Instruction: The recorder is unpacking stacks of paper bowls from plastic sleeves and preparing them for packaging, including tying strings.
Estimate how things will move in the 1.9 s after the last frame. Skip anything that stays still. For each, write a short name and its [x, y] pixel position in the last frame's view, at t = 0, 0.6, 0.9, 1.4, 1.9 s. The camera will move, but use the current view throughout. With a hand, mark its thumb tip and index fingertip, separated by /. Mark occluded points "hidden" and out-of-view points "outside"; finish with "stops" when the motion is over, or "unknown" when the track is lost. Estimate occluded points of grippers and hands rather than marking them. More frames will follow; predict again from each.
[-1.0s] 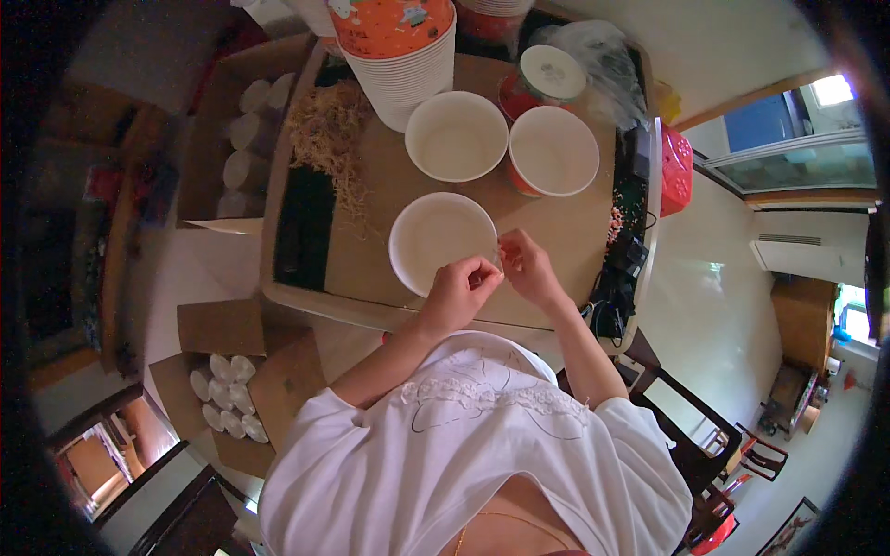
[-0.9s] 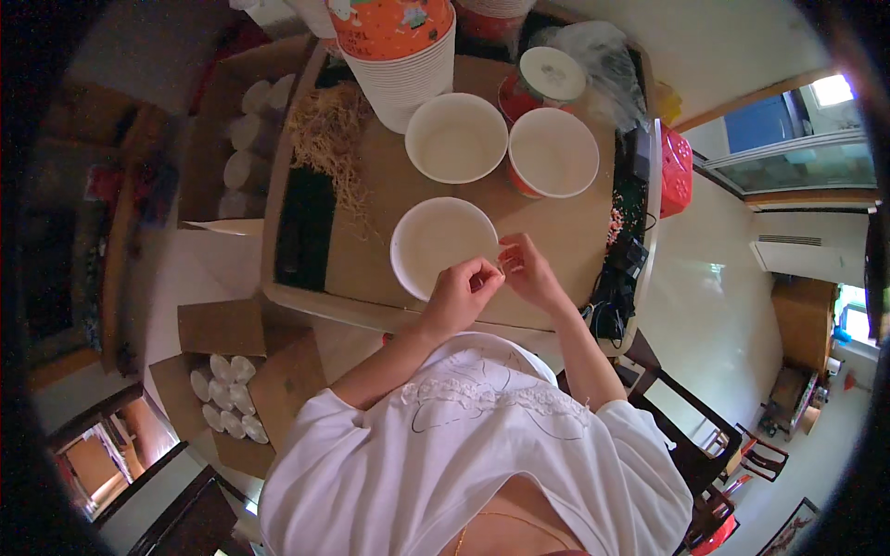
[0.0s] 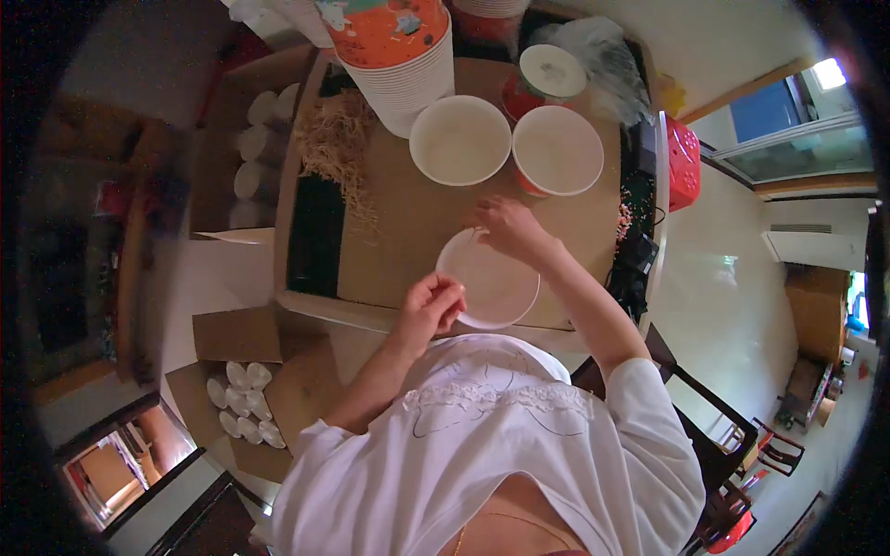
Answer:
white paper bowl: [488, 278] [481, 256] [482, 256] [478, 264] [476, 269]
thin tan string: [464, 264] [447, 265] [460, 294] [449, 272] [436, 273]
left hand: [462, 295]/[462, 301] [431, 281]/[439, 281] [443, 261]/[456, 263] [452, 306]/[450, 298] [446, 308]/[439, 298]
right hand: [483, 230]/[474, 224] [487, 216]/[479, 204] [472, 331]/[462, 334] [561, 275]/[556, 265] [560, 311]/[561, 299]

